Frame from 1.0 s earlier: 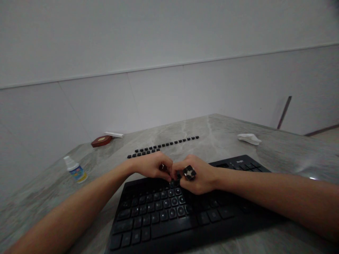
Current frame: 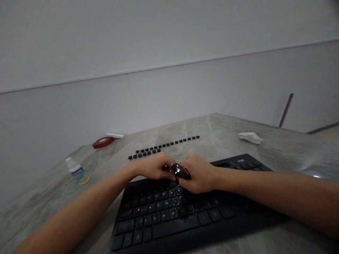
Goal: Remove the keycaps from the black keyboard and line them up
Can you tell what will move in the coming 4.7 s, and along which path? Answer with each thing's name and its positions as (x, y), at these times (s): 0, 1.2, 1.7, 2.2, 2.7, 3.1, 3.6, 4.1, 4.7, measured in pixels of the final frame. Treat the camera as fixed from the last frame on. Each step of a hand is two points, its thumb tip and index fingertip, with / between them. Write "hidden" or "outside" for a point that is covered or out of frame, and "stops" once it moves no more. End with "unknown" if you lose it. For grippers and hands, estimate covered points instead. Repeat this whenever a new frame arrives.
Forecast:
black keycap puller tool: (182, 173) (184, 182) (175, 188) (174, 175) (173, 172) (175, 171) (185, 164) (185, 174) (179, 170)
right hand: (180, 179)/(183, 180) (181, 183)/(183, 179) (182, 188)/(183, 186) (178, 183)/(187, 185) (177, 183)/(185, 184) (176, 181)/(184, 183) (179, 174)/(181, 179) (182, 187)/(189, 190) (176, 180)/(187, 186)

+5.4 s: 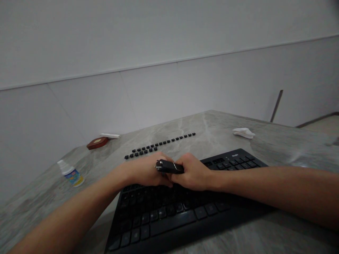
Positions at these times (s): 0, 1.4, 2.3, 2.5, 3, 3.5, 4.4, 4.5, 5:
black keycap puller tool: (173, 168) (174, 186) (179, 175) (186, 149) (195, 137) (194, 206) stops
black keycap: hidden hidden hidden hidden (169, 157) (165, 157) (163, 150) stops
left hand: (172, 185)/(173, 182) (169, 181)/(165, 190) (167, 181)/(169, 187) (171, 172)/(172, 176) (169, 160)/(174, 145) (166, 160)/(165, 162) (164, 159)/(164, 145) (164, 158)/(162, 138) (164, 160)/(164, 138)
right hand: (172, 177)/(178, 183) (173, 186)/(182, 192) (177, 179)/(187, 183) (177, 160)/(186, 165) (184, 144)/(193, 151) (187, 196)/(191, 198) (185, 195)/(191, 198) stops

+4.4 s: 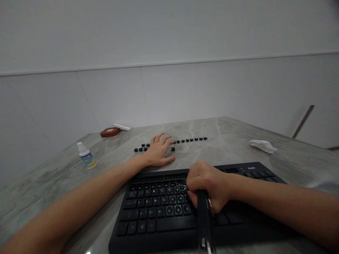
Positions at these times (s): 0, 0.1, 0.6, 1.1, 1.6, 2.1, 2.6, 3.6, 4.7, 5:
left hand: (173, 158)/(174, 144) (173, 156)/(174, 136) (173, 158)/(176, 137) (171, 156)/(173, 137) (167, 152)/(170, 133) (167, 154)/(172, 137) (166, 154)/(172, 138) (179, 185)/(180, 185) (185, 184)/(183, 184) (186, 184)/(183, 186)
right hand: (195, 198)/(201, 202) (195, 197)/(200, 202) (193, 196)/(200, 201) (194, 197)/(199, 201) (195, 198)/(198, 202) (194, 198)/(197, 202) (194, 198)/(197, 201) (195, 198)/(199, 197) stops

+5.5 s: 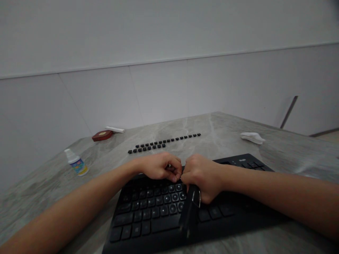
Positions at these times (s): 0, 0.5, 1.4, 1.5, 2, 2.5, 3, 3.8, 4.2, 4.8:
black keycap puller tool: (192, 201) (187, 180) (188, 195) (188, 195) (189, 173) (199, 161) (196, 157) (198, 166) (201, 181) (202, 191)
left hand: (178, 183)/(175, 183) (175, 179)/(175, 178) (176, 176)/(178, 177) (176, 176)/(178, 177) (177, 176)/(178, 176) (178, 177)/(178, 175) (182, 174)/(181, 174) (183, 174)/(182, 176) (183, 175)/(180, 177) (185, 182)/(179, 180)
right hand: (192, 191)/(194, 189) (186, 182)/(193, 184) (190, 188)/(193, 188) (190, 189)/(192, 189) (191, 182)/(198, 180) (189, 177)/(199, 181) (187, 174)/(196, 179) (189, 178)/(199, 178) (191, 180)/(197, 182) (187, 183)/(197, 183)

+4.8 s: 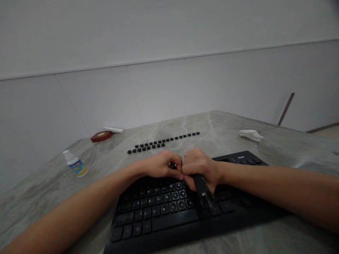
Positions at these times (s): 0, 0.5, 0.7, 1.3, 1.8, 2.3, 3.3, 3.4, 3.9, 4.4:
black keycap puller tool: (202, 189) (187, 153) (187, 155) (183, 149) (182, 149) (193, 160) (204, 134) (204, 134) (201, 138) (200, 140)
right hand: (186, 181)/(196, 181) (180, 164)/(185, 171) (180, 165)/(187, 171) (180, 165)/(185, 170) (180, 164)/(182, 171) (186, 163)/(197, 170) (190, 141)/(201, 148) (189, 142)/(200, 149) (186, 146)/(199, 152) (186, 148)/(199, 154)

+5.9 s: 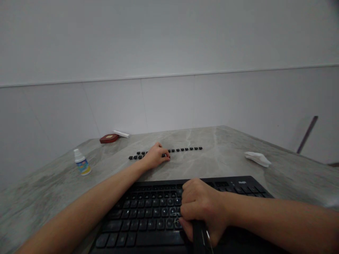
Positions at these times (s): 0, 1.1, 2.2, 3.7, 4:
left hand: (169, 160)/(169, 158) (158, 161)/(172, 148) (157, 157)/(168, 148) (158, 157)/(169, 148) (159, 159)/(171, 150)

